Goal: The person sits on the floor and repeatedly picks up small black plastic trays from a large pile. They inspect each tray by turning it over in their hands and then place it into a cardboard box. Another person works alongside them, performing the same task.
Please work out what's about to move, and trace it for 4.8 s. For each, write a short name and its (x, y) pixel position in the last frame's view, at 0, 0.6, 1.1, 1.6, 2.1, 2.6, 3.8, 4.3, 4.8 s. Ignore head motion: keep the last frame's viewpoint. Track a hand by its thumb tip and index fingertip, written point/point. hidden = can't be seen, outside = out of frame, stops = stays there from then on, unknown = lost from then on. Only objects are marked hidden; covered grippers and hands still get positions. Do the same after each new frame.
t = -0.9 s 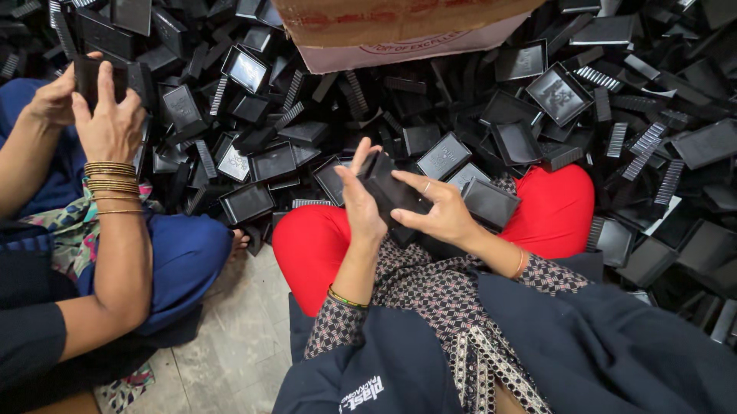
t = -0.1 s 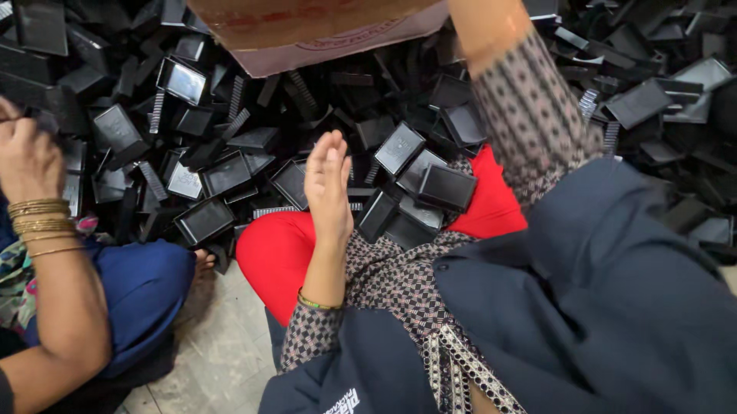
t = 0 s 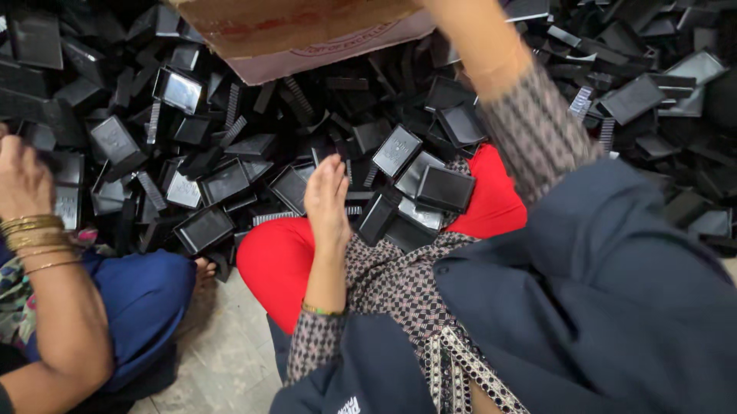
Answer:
black plastic tray: (396, 151) (345, 198) (350, 180) (346, 199) hidden hidden hidden hidden hidden
black plastic tray: (418, 173) (418, 173) (418, 173) (418, 173) (418, 173) (343, 177) (335, 175) (321, 190) hidden
left hand: (327, 170)/(329, 158) (339, 187)/(331, 161) (304, 186)/(321, 163) (291, 185)/(322, 180) (247, 184)/(265, 161) (334, 206)/(302, 168) (292, 169)/(313, 144) (323, 177)/(296, 153) (285, 184)/(279, 167)
right hand: (402, 52)/(419, 21) (381, 190)/(368, 177) (363, 193)/(355, 163) (366, 232)/(361, 191) unknown

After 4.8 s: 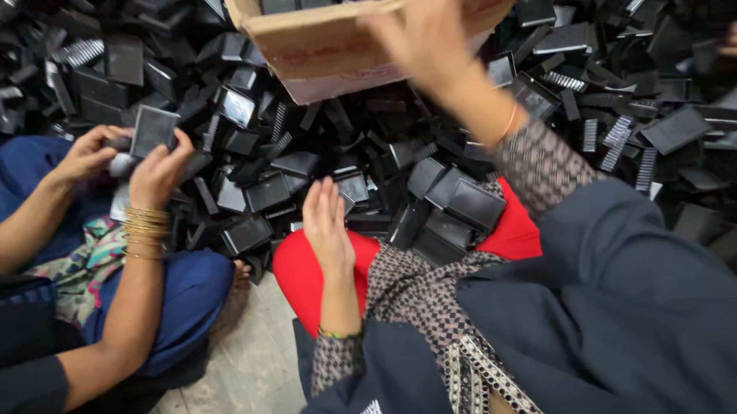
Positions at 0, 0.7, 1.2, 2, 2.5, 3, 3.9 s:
black plastic tray: (476, 204) (476, 204) (348, 223) (389, 198) (381, 206) hidden hidden
black plastic tray: hidden hidden hidden hidden (450, 198) (450, 198) (351, 236)
left hand: (323, 196)/(318, 181) (354, 205)/(354, 198) (349, 220)/(337, 198) (341, 191)/(364, 170) (381, 195)/(358, 167) (327, 196)/(319, 184) (329, 209)/(336, 204)

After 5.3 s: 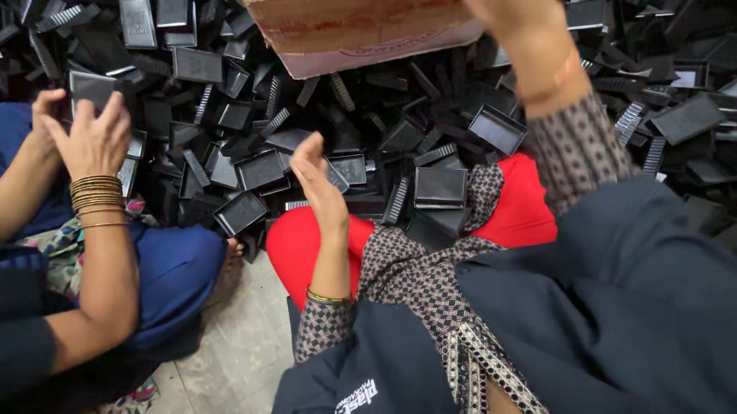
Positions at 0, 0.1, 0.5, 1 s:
black plastic tray: (440, 186) (440, 186) (440, 186) (322, 213)
left hand: (299, 168)/(313, 142) (305, 179)/(325, 161) (332, 193)/(341, 186) (309, 207)/(300, 185)

